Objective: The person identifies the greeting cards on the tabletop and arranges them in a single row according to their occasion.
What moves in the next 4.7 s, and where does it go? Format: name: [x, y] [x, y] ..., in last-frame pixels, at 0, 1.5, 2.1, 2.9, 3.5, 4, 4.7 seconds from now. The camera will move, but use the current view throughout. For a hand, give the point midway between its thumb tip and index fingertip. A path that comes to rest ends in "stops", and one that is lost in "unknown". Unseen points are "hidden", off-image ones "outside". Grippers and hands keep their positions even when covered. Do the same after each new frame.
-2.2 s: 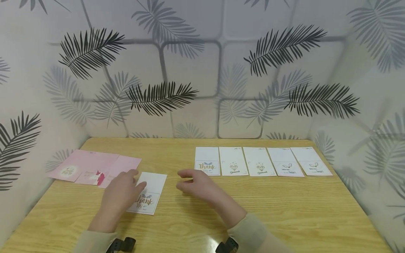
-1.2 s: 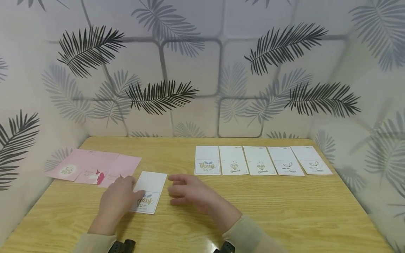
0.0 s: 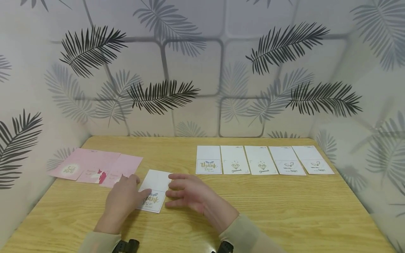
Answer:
white thank-you card: [153, 190] [156, 190] [157, 188] [157, 188] [155, 188] [156, 185] [162, 177]
left hand: [150, 183] [152, 182] [156, 178] [156, 175] [152, 170] [153, 167] [157, 161]

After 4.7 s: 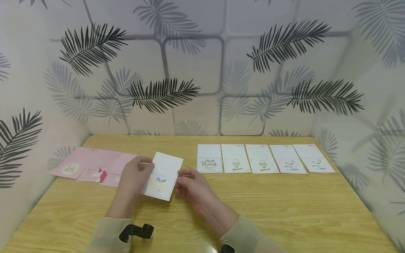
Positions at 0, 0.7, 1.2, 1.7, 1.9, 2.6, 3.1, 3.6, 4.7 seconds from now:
white thank-you card: [163, 176] [174, 168] [184, 160] [183, 155] [182, 152] [183, 152] [183, 155] stops
left hand: [158, 160] [165, 157] [170, 162] [170, 159] [170, 157] [172, 155] [172, 159] [172, 161] [174, 163]
right hand: [180, 173] [190, 166] [199, 159] [198, 156] [197, 156] [196, 160] [193, 168] stops

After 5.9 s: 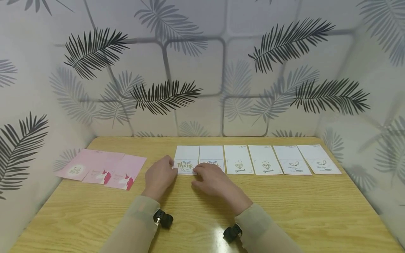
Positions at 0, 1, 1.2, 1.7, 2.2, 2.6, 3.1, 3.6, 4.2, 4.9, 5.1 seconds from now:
left hand: [176, 165] [160, 162] [150, 162] [129, 163] [123, 167] [120, 169] [121, 172] [122, 174] [125, 174] stops
right hand: [194, 172] [191, 169] [186, 169] [169, 171] [153, 173] [146, 174] [141, 173] [139, 172] [141, 170] stops

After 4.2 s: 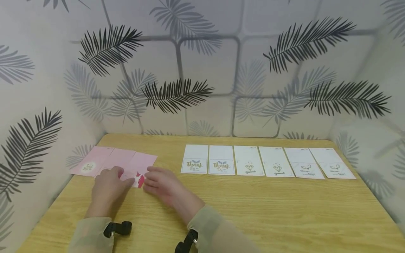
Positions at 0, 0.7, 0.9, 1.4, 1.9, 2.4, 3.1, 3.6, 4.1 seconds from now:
right hand: [151, 168] [153, 169] [154, 169] [155, 167] [157, 167] [157, 168] [158, 168] [156, 167] [159, 165]

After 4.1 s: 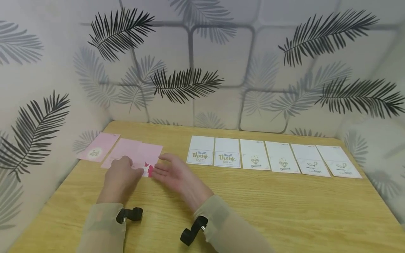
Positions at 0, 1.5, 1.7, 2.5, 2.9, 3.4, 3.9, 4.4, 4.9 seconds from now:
pink card with butterfly design: [145, 160] [145, 161] [143, 158] [146, 153] [158, 146] [168, 139] [173, 141] [174, 145] [176, 146]
left hand: [142, 165] [140, 168] [140, 167] [139, 154] [151, 147] [160, 140] [165, 141] [166, 144] [167, 147]
right hand: [165, 155] [164, 155] [162, 155] [159, 155] [173, 149] [183, 145] [188, 146] [190, 146] [187, 152]

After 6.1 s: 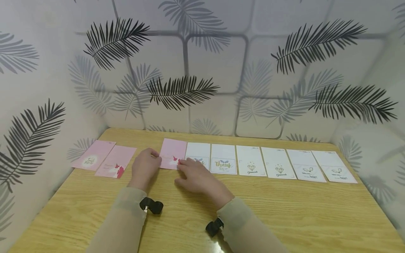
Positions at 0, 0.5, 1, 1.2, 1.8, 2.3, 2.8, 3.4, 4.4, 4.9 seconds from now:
pink card with butterfly design: [116, 162] [116, 162] [116, 162] [116, 162] [116, 162] [117, 162] [122, 172] [124, 177] [126, 180] [127, 181]
left hand: [163, 155] [162, 157] [161, 157] [158, 155] [129, 157] [125, 169] [129, 182] [120, 177] [123, 185] [123, 188]
right hand: [180, 169] [179, 170] [179, 170] [178, 169] [159, 173] [145, 178] [143, 186] [141, 192] [139, 198] [139, 199]

